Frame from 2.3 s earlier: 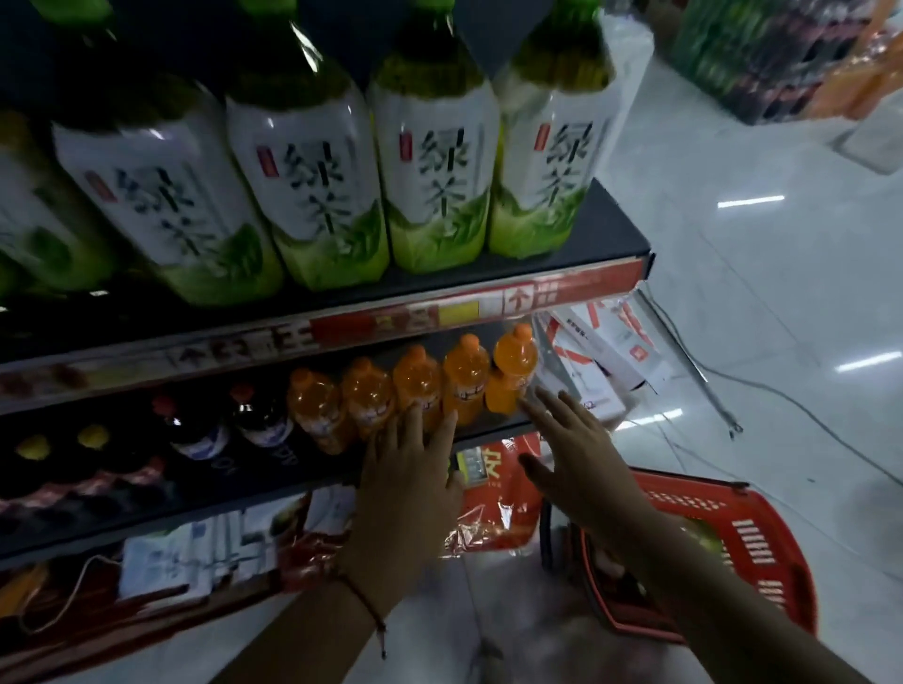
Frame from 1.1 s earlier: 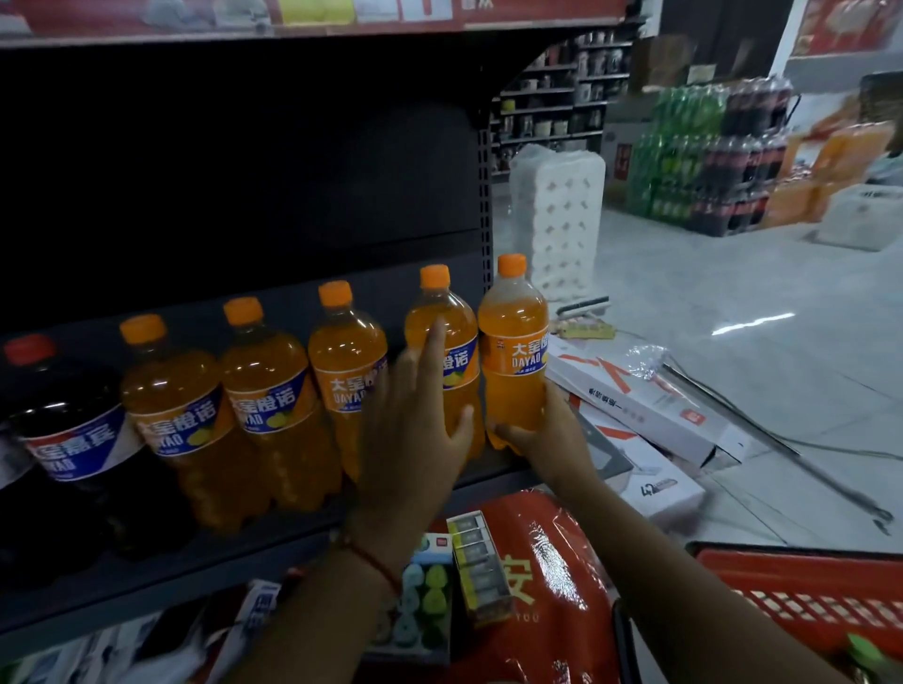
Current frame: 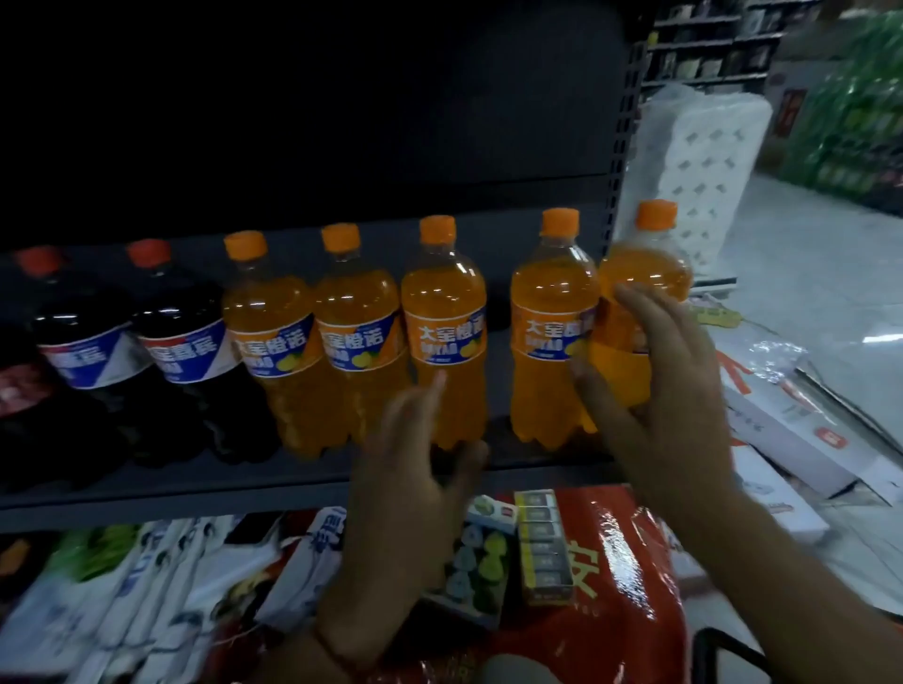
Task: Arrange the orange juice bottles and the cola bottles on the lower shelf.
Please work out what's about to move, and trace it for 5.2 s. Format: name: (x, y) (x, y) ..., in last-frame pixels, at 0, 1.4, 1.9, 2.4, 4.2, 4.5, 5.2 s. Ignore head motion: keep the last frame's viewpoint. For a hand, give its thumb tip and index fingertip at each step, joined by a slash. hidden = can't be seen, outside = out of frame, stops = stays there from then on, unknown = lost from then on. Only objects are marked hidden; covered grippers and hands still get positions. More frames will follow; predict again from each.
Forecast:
orange soda bottle: (446, 336) (463, 343) (432, 338) stops
orange soda bottle: (361, 338) (388, 343) (369, 345) stops
orange soda bottle: (282, 347) (282, 347) (282, 347) (277, 351) hidden (187, 376) (187, 376)
large red-capped cola bottle: (195, 353) (195, 353) (195, 353) (195, 353) (219, 358) (157, 375) (157, 375)
large red-capped cola bottle: (99, 360) (99, 360) (99, 360) (99, 360) (99, 360) (99, 360) (79, 373)
left hand: (491, 441)/(445, 361) (428, 424)/(346, 361) unknown
right hand: (574, 354)/(619, 281) (436, 248)/(451, 207) unknown

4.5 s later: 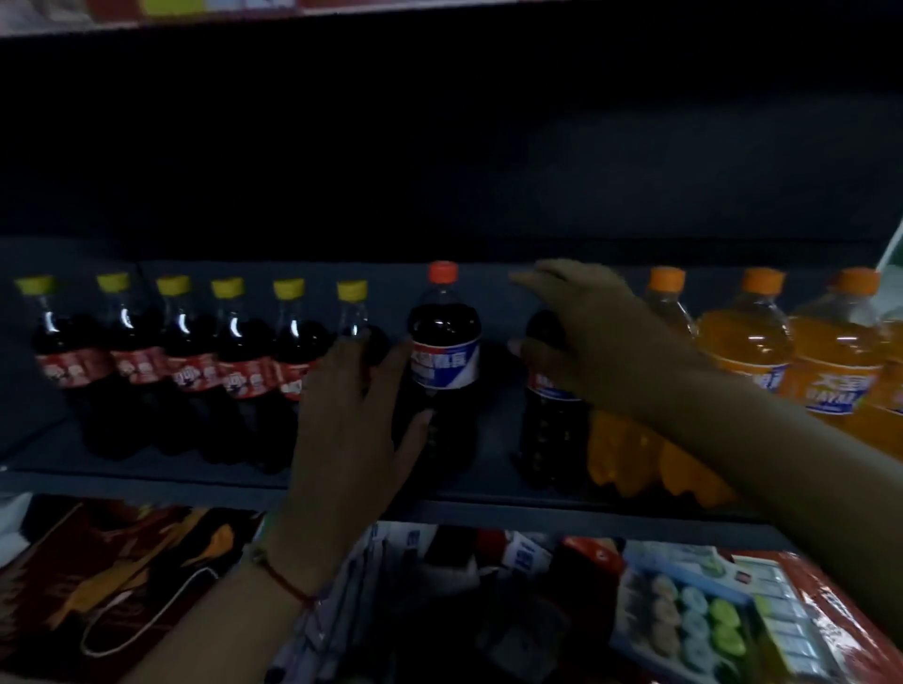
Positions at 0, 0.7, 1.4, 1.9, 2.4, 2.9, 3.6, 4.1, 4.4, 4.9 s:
large red-capped cola bottle: (443, 367) (462, 374) (485, 375) (480, 377) (461, 364) stops
small yellow-capped cola bottle: (356, 338) (356, 338) (383, 382) (420, 382) (411, 369) stops
small yellow-capped cola bottle: (298, 374) (298, 374) (298, 374) (298, 374) (298, 374) (306, 373) (357, 382) (361, 382) (360, 370) (360, 370)
small yellow-capped cola bottle: (244, 375) (244, 375) (244, 375) (244, 375) (244, 375) (258, 376) (297, 379) (316, 380) (317, 380) (304, 383)
left hand: (422, 405)/(392, 342) (393, 388)/(368, 302) (416, 423)/(345, 344) (444, 447)/(392, 386) (386, 445)/(344, 385) (287, 432)/(245, 405) (322, 440)/(286, 411) (340, 440)/(305, 425) (346, 440)/(309, 426) (199, 394)/(156, 341)
right hand: (517, 342)/(514, 270) (441, 298)/(457, 303) (469, 294)/(486, 260) (465, 308)/(482, 248) (403, 323)/(408, 262) (277, 306)/(283, 279) (322, 310)/(347, 298) (338, 331)/(335, 267) (337, 328)/(333, 257) (255, 372)/(229, 305)

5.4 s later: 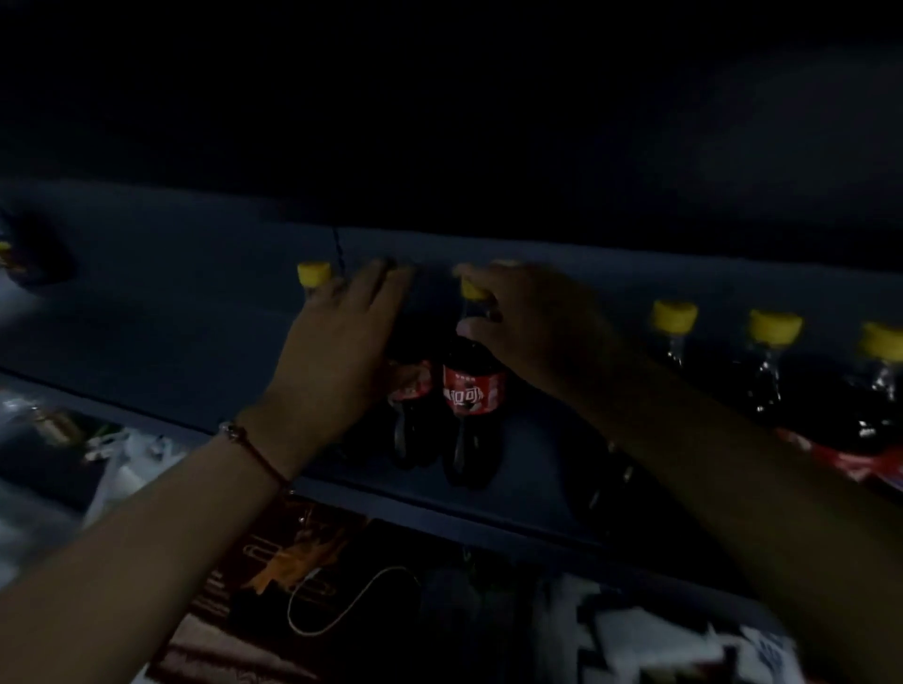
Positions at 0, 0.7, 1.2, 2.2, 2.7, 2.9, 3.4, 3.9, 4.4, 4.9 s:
small yellow-capped cola bottle: (473, 385) (526, 409) (551, 415) stops
small yellow-capped cola bottle: (408, 378) (439, 393) (457, 390) (488, 394) stops
small yellow-capped cola bottle: (322, 331) (322, 331) (322, 331) (322, 331) (322, 331) (330, 366) (370, 367) (424, 373) (424, 396) (424, 396)
left hand: (416, 378)/(404, 272) (462, 383)/(447, 272) (471, 459)/(450, 410) (487, 473)/(465, 418) (364, 423)/(328, 373) (344, 422)/(295, 375) (376, 441)/(364, 414) (427, 449)/(407, 424) (433, 388)/(390, 304) (503, 365)/(495, 270)
right hand: (457, 318)/(456, 256) (519, 333)/(509, 295) (547, 339)/(539, 305) (556, 324)/(539, 265) (524, 342)/(523, 261) (467, 332)/(462, 238) (484, 333)/(480, 257) (502, 356)/(501, 255) (566, 340)/(573, 266) (642, 348)/(648, 285)

